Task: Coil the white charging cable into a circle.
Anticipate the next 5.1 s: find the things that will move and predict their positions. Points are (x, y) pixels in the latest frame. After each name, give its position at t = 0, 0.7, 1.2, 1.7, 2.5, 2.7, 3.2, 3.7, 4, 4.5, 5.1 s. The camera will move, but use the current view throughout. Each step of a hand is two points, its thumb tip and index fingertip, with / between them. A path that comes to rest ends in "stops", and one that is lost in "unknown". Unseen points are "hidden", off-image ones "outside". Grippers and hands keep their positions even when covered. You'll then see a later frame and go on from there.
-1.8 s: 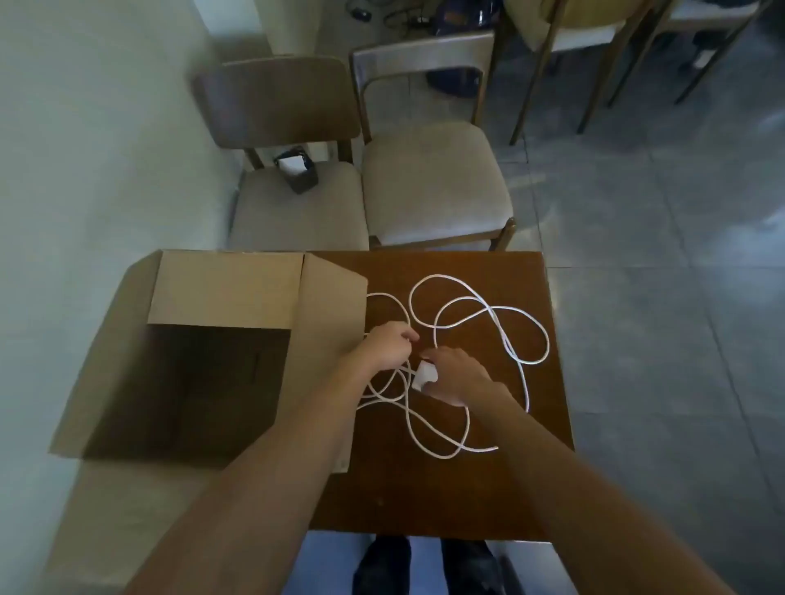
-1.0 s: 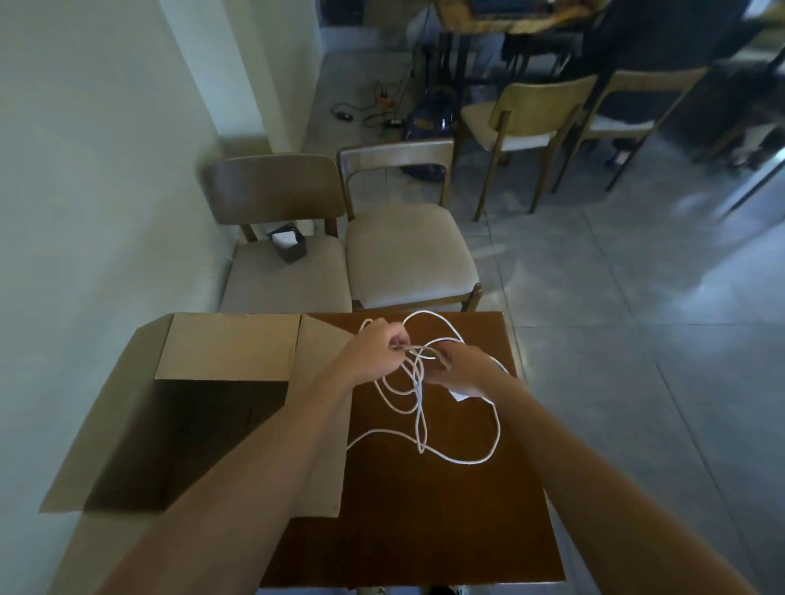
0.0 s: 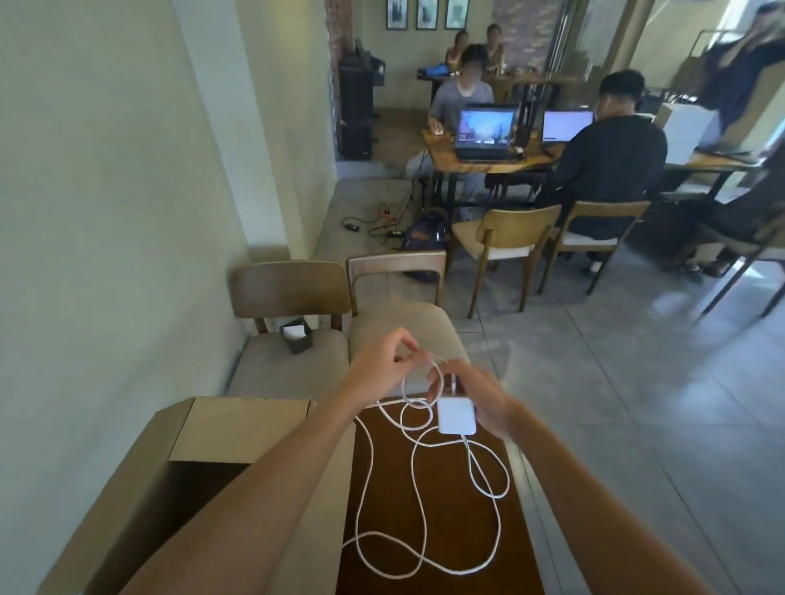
white charging cable with adapter: (439, 415) (443, 379) (441, 381) (438, 359) (442, 381) (442, 380) (433, 381) (429, 379) (437, 369) (446, 371) (440, 346)
left hand: (431, 354)/(421, 355) (426, 304)/(422, 323) (434, 308)/(439, 324) (412, 307)/(423, 319) (465, 293)/(450, 319) (470, 295)/(456, 319) (425, 314)/(425, 322) (433, 305)/(437, 318) (422, 314)/(420, 320) (426, 359)/(417, 321) (424, 296)/(430, 320)
right hand: (440, 359)/(426, 385) (443, 335)/(440, 352) (431, 358)/(433, 365) (442, 332)/(443, 328) (417, 352)/(419, 363) (419, 346)/(396, 387) (418, 373)/(420, 380) (408, 360)/(397, 376) (423, 363)/(426, 357) (432, 361)/(431, 360) (448, 322)/(452, 319)

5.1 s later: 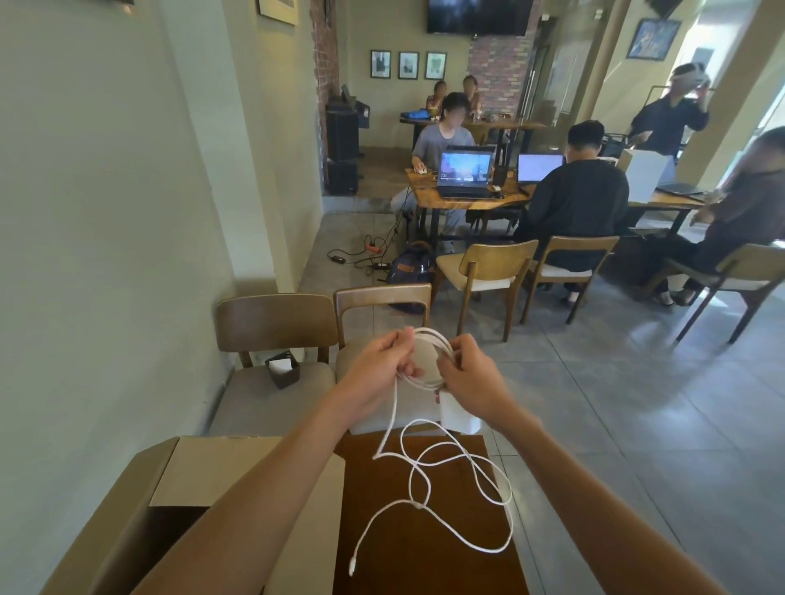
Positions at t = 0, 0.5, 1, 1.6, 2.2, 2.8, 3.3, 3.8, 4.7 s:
white charging cable with adapter: (430, 380) (433, 406) (436, 398) (432, 403) (421, 425) (410, 359) (385, 374) (372, 384) (383, 381)
left hand: (415, 333)/(420, 355) (460, 338)/(454, 356) (412, 352)/(413, 352) (426, 372)/(426, 373) (437, 396)/(417, 422) (433, 358)/(425, 334) (402, 320)/(414, 333) (380, 337)/(399, 334) (374, 338)/(388, 334)
right hand: (438, 357)/(441, 354) (421, 373)/(383, 414) (425, 365)/(430, 369) (422, 370)/(422, 376) (415, 400)/(414, 391) (420, 412)/(402, 400) (368, 442)/(380, 408) (423, 408)/(434, 426) (396, 370)/(390, 370)

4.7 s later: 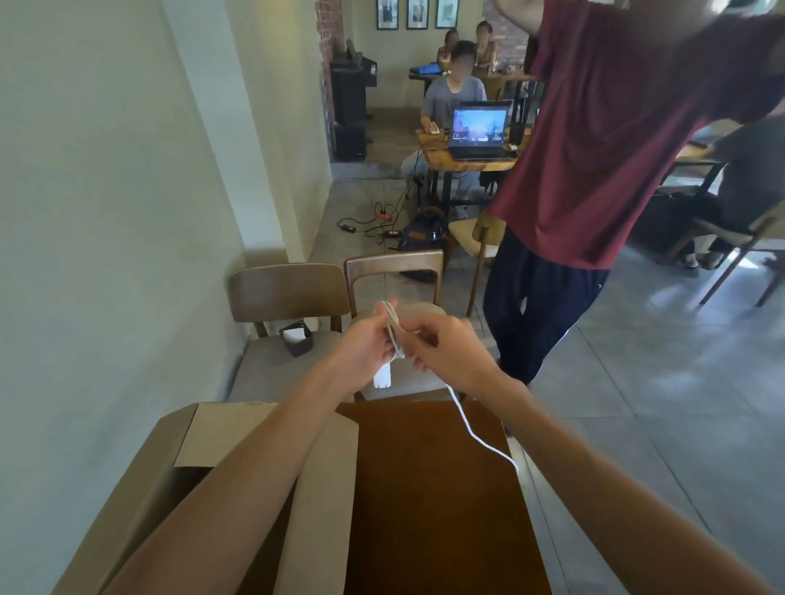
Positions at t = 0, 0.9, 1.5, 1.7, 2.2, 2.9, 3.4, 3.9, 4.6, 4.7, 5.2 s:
white charging cable with adapter: (392, 347) (410, 373) (385, 351) (381, 337) (390, 388) (382, 333) (387, 352) (405, 367) (389, 326) (388, 331) (399, 385)
left hand: (382, 305)/(397, 300) (416, 353)/(435, 375) (378, 310)/(393, 306) (364, 305)/(384, 298) (394, 350)/(416, 346) (366, 302)/(388, 299) (383, 314)/(412, 316) (414, 340)/(429, 352) (373, 295)/(397, 295) (373, 296)/(398, 298) (408, 346)/(427, 355)
right hand: (405, 336)/(400, 336) (421, 345)/(431, 356) (395, 339)/(385, 344) (393, 366)/(390, 387) (419, 385)/(428, 401) (394, 348)/(385, 358) (412, 376)/(428, 397) (419, 327)/(422, 345) (397, 354)/(398, 368) (398, 360)/(407, 386) (413, 335)/(424, 353)

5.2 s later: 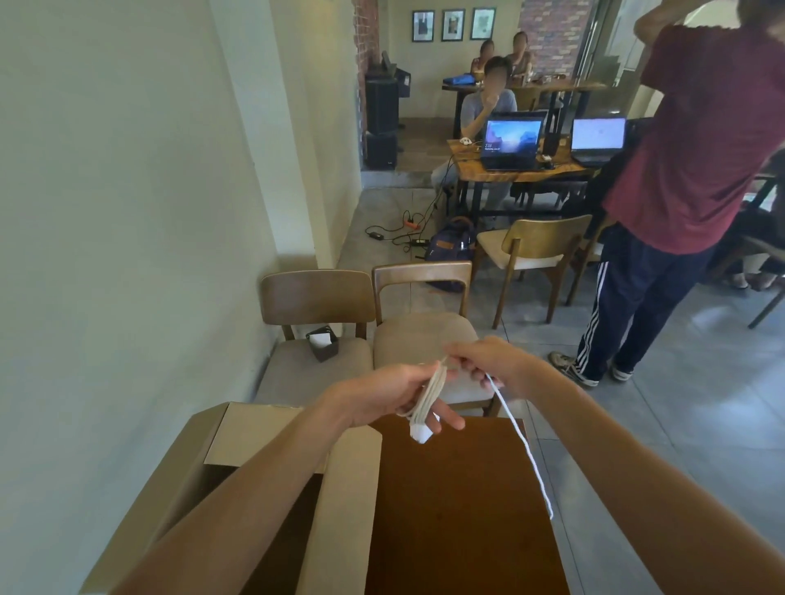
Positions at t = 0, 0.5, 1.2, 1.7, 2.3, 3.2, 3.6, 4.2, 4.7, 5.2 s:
white charging cable with adapter: (428, 400) (415, 343) (413, 362) (419, 368) (413, 357) (401, 336) (397, 356) (404, 395) (408, 374) (405, 367)
left hand: (440, 361)/(458, 370) (402, 320)/(426, 325) (422, 323)/(441, 337) (416, 332)/(442, 346) (409, 310)/(439, 326) (388, 314)/(417, 320) (390, 312)/(424, 330) (422, 358)/(439, 392) (421, 301)/(442, 352) (417, 344)/(403, 359)
right hand: (444, 350)/(454, 368) (424, 343)/(416, 365) (438, 379)/(468, 398) (424, 330)/(418, 350) (424, 392)/(434, 417) (409, 346)/(402, 363) (423, 382)/(427, 404) (428, 339)/(434, 337) (416, 361)/(400, 342) (419, 406)/(425, 347)

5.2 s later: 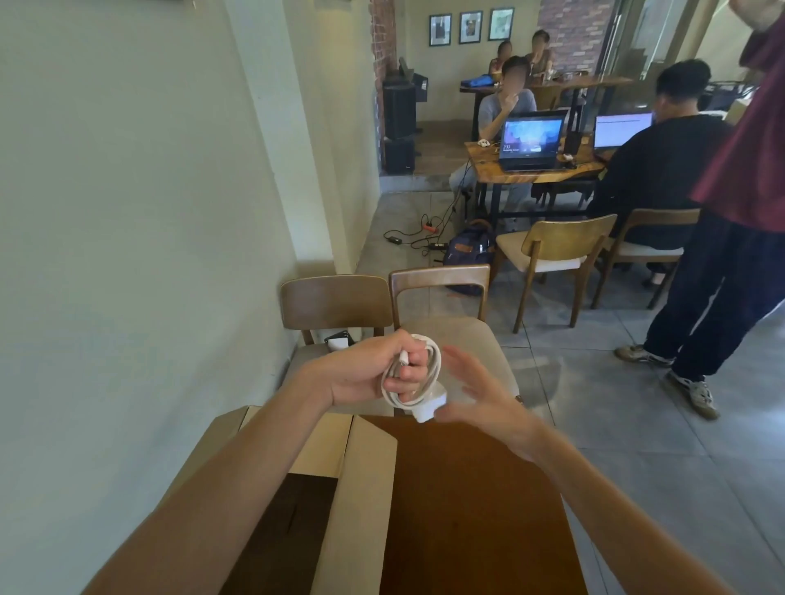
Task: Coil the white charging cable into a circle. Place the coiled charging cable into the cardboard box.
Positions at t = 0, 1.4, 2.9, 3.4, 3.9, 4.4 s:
white charging cable with adapter: (415, 374) (451, 354) (443, 366) (351, 423) (222, 505) (236, 522)
left hand: (427, 351)/(412, 367) (437, 324)/(429, 349) (430, 347)/(433, 346) (352, 411)/(357, 404) (243, 497)/(254, 490) (256, 517)/(259, 528)
right hand: (429, 413)/(436, 353) (441, 382)/(446, 342) (422, 386)/(442, 338) (346, 435)/(345, 404) (238, 518)/(255, 481) (251, 541)/(267, 520)

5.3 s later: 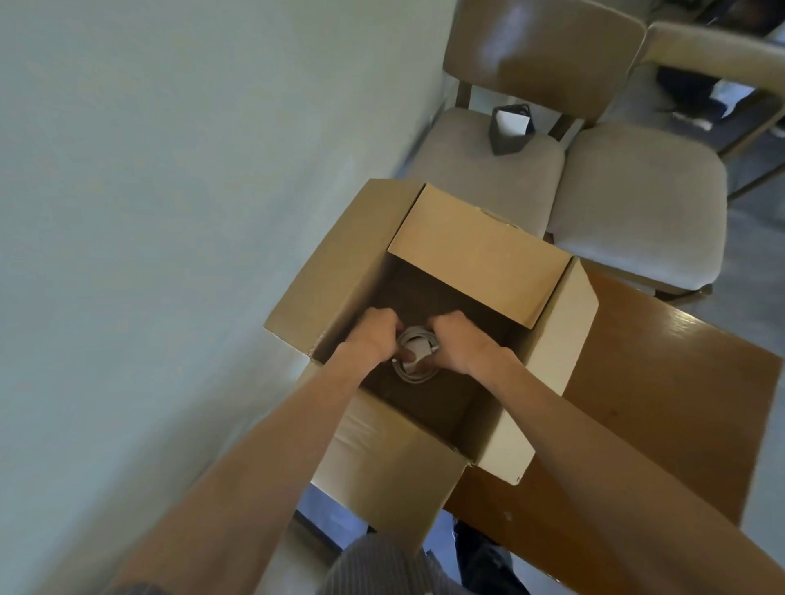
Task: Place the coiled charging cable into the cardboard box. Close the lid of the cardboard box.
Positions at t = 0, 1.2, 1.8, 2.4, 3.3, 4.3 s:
white charging cable with adapter: (416, 355) (444, 344) (444, 344) (444, 344) (444, 344) hidden
brown cardboard box: (427, 350) (427, 350) (474, 393) (456, 341) (438, 333) (448, 346)
left hand: (415, 360)/(400, 343) (344, 314)/(351, 303) (316, 346)/(312, 336) (394, 335)/(389, 315) (367, 298)/(306, 231) (433, 296)/(409, 267)
right hand: (412, 370)/(427, 340) (425, 352)/(418, 337) (353, 463)/(351, 418) (487, 384)/(483, 348) (515, 354)/(579, 332) (538, 287)/(592, 231)

